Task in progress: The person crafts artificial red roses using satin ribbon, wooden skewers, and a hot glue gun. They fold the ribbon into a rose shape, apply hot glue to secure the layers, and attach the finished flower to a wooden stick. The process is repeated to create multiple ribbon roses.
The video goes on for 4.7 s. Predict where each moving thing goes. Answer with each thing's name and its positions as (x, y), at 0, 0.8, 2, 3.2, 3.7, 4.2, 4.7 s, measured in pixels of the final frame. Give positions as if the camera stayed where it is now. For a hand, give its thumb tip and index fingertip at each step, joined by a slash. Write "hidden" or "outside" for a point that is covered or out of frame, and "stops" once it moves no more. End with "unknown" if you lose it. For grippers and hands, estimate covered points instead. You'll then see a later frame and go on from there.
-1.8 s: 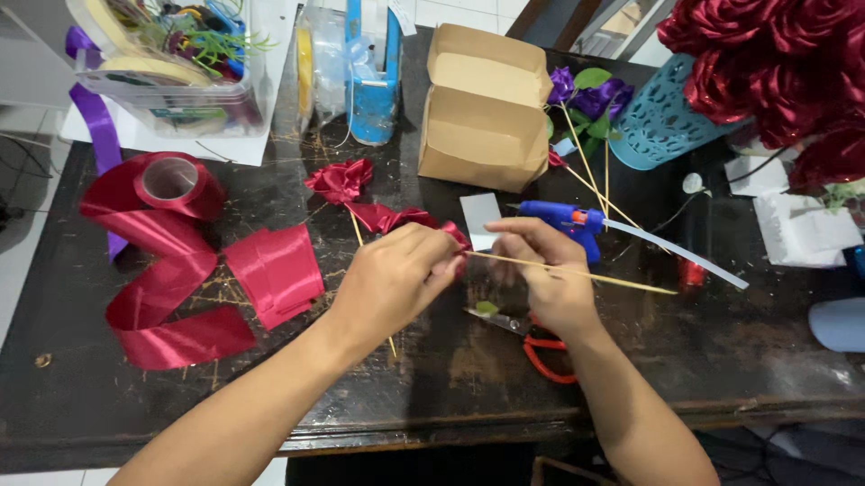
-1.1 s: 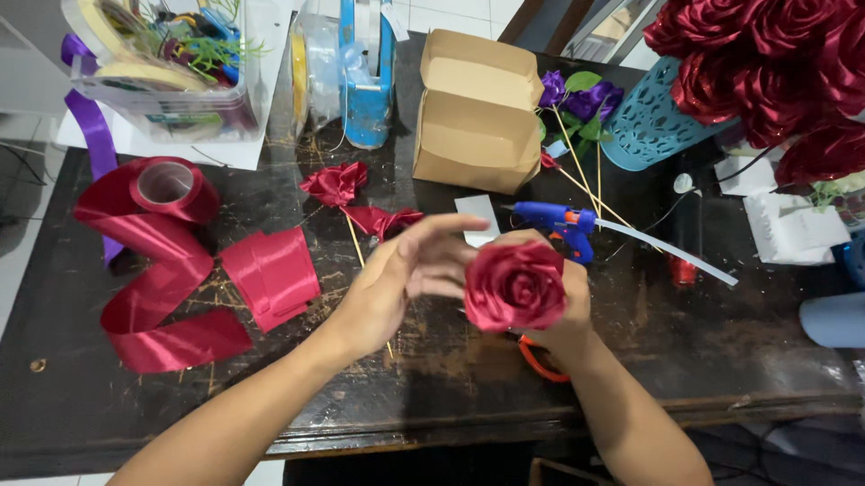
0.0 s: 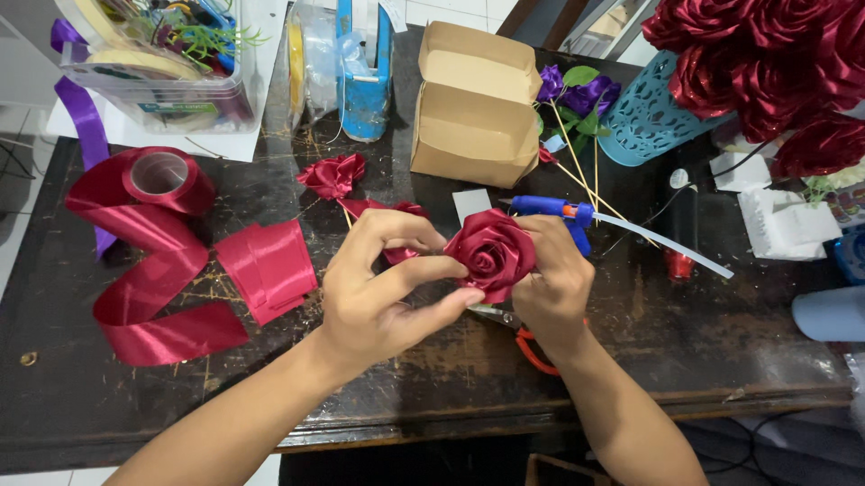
red ribbon rose on wooden skewer: (489, 255) (483, 256) (487, 288) (481, 301) (464, 325) (446, 323) (444, 314)
left hand: (477, 280)/(463, 267) (463, 267)/(457, 269) (426, 244)/(429, 253) (415, 286)/(500, 269) (457, 254)/(488, 275) (475, 296)/(480, 291) (471, 286)/(473, 279)
right hand: (483, 243)/(498, 234) (486, 238)/(496, 232) (470, 275)/(483, 248) (472, 278)/(475, 245) (484, 247)/(477, 243) (491, 241)/(489, 240) (479, 247)/(476, 246)

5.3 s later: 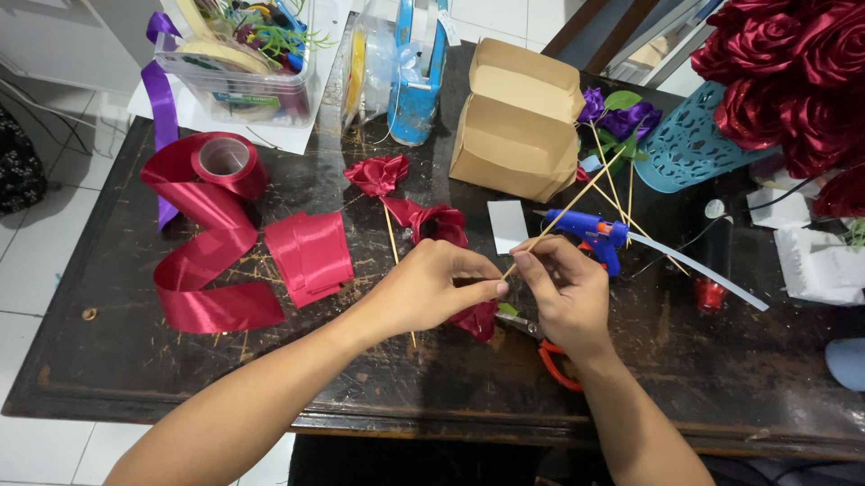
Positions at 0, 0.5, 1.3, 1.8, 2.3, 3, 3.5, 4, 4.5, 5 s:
red ribbon rose on wooden skewer: (477, 315) (483, 275) stops
left hand: (509, 289)/(508, 283) (505, 269)/(504, 247) (490, 285)/(492, 258) (480, 283)/(488, 259) (479, 282)/(484, 262) (475, 277)/(481, 271) (477, 275)/(483, 264) (474, 273)/(481, 269) (475, 273)/(479, 269) (479, 275)/(484, 273)
right hand: (520, 251)/(517, 260) (534, 242)/(527, 247) (509, 262)/(512, 253) (500, 282)/(494, 267) (492, 283)/(488, 266) (487, 280)/(485, 275) (490, 282)/(486, 263) (488, 276)/(485, 270) stops

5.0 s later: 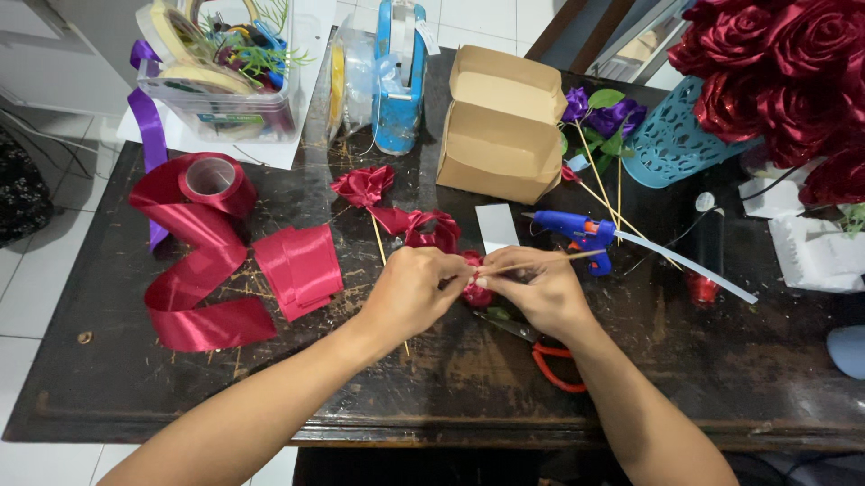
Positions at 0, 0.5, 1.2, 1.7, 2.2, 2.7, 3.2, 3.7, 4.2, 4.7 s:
red ribbon rose on wooden skewer: (474, 279) (478, 281) (471, 290) (459, 221) (463, 200) (447, 214) (530, 172) (490, 271) (488, 287) (479, 273)
left hand: (467, 280)/(472, 278) (476, 286)/(478, 279) (472, 289)/(466, 278) (455, 250)/(456, 234) (466, 240)/(445, 186) (451, 223)/(437, 220) (420, 192)/(437, 245) (441, 224)/(500, 232) (464, 242)/(491, 244) (484, 285)/(474, 266)
right hand: (479, 282)/(479, 276) (483, 284)/(481, 276) (482, 286)/(475, 270) (524, 276)/(511, 283) (509, 281)/(499, 278) (491, 296)/(484, 300) (525, 247)/(541, 231) (499, 260)/(500, 261) (490, 263)/(492, 257) (509, 254)/(509, 248)

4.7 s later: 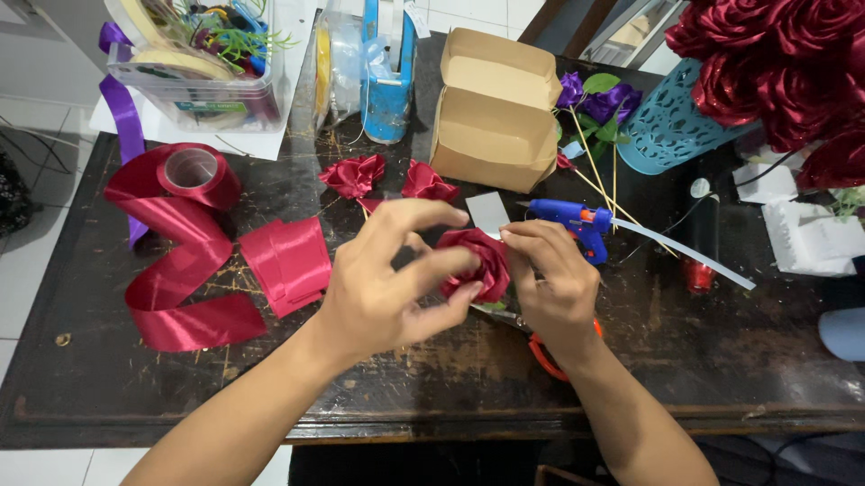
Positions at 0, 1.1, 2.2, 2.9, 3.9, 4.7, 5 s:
red ribbon rose on wooden skewer: (473, 265) (499, 255) (534, 146) (690, 125) (591, 150) (384, 97) (331, 150)
ring of red ribbon petals: (428, 182) (428, 182) (432, 197) (493, 280) (507, 291) (453, 212) (369, 175)
left hand: (478, 278)/(467, 258) (487, 276)/(463, 238) (434, 214)/(438, 165) (484, 271)/(496, 250) (499, 308)/(502, 248) (456, 230)/(450, 206) (408, 185)/(387, 164)
right hand: (504, 244)/(504, 238) (504, 242)/(513, 236) (515, 236)/(517, 228) (614, 201)/(609, 194) (530, 231)/(533, 235) (471, 274)/(464, 263) (465, 283)/(456, 279)

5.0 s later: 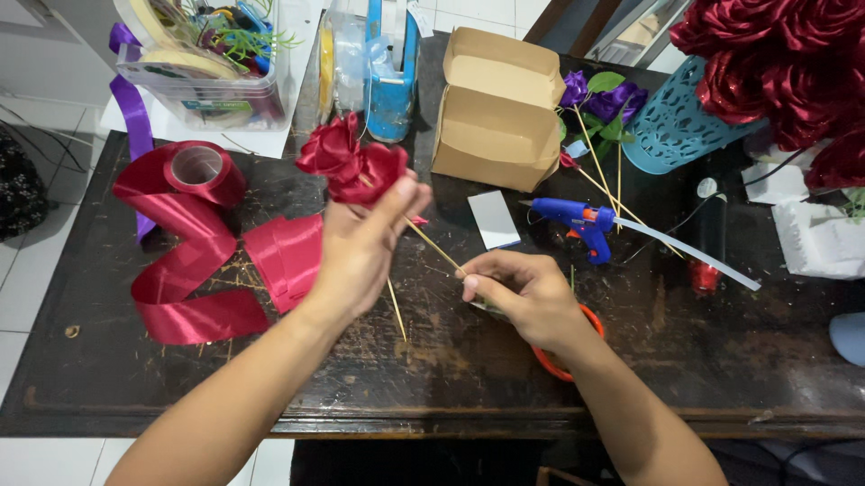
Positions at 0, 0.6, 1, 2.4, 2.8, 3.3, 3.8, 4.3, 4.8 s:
red ribbon rose on wooden skewer: (334, 149) (390, 207) (471, 289) (472, 279) (478, 280) (484, 274) (476, 289) (446, 291) (436, 251)
ring of red ribbon petals: (370, 173) (399, 208) (471, 288) (471, 280) (478, 282) (484, 276) (474, 291) (445, 294) (435, 253)
left hand: (409, 183)/(388, 162) (326, 145)/(365, 141) (516, 303)/(519, 276) (517, 314)/(503, 223) (499, 299)/(501, 258) (494, 306)/(502, 246) (501, 296)/(499, 273) (472, 259)/(476, 255) (427, 199)/(429, 198)
right hand: (466, 282)/(456, 277) (599, 214)/(586, 217) (626, 233)/(606, 237) (538, 240)/(526, 249) (564, 233)/(542, 239) (580, 226)/(556, 234) (567, 225)/(549, 234) (503, 263)/(490, 249) (583, 256)/(607, 219)

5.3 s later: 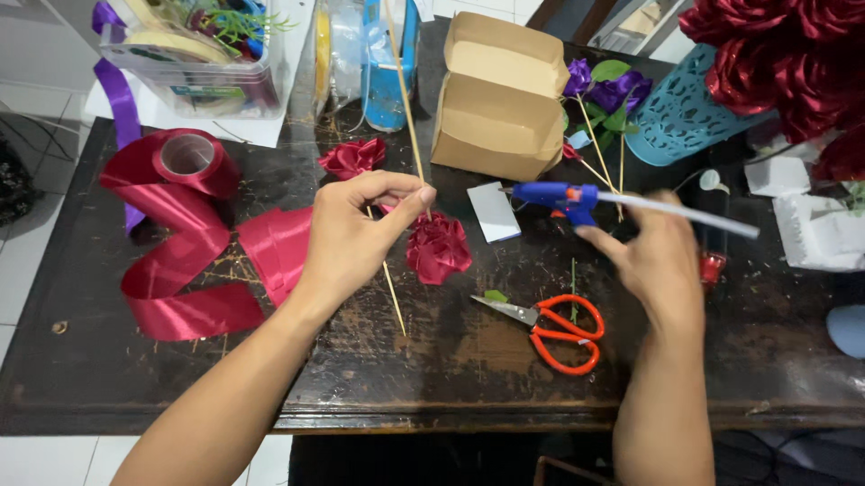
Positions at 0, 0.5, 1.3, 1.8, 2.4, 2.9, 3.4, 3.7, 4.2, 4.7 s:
red ribbon rose on wooden skewer: (437, 247) (427, 259) (443, 266) (448, 263) (451, 259) (460, 255) (463, 253) stops
ring of red ribbon petals: (437, 250) (427, 262) (443, 268) (448, 265) (451, 261) (460, 257) (463, 256) stops
blue hot glue gun: (560, 200) (584, 235) (536, 266) (539, 264) (538, 264) (547, 259) (557, 258) (551, 257) (556, 252) (560, 250)
left hand: (432, 196)/(429, 186) (434, 209)/(430, 201) (449, 214)/(446, 209) (448, 216)/(448, 212) (449, 216)/(448, 217) (454, 221)/(457, 218) (451, 216)/(455, 216) (454, 220)/(458, 220) (453, 221)/(459, 221) (451, 217)/(460, 213)
right hand: (584, 238)/(613, 215) (545, 254)/(552, 235) (503, 278)/(534, 271) (509, 270)/(542, 271) (507, 278)/(536, 268) (521, 264)/(555, 268) (522, 266)/(546, 266) (522, 271)/(548, 264) (527, 265)/(560, 270) (525, 269)/(558, 267)

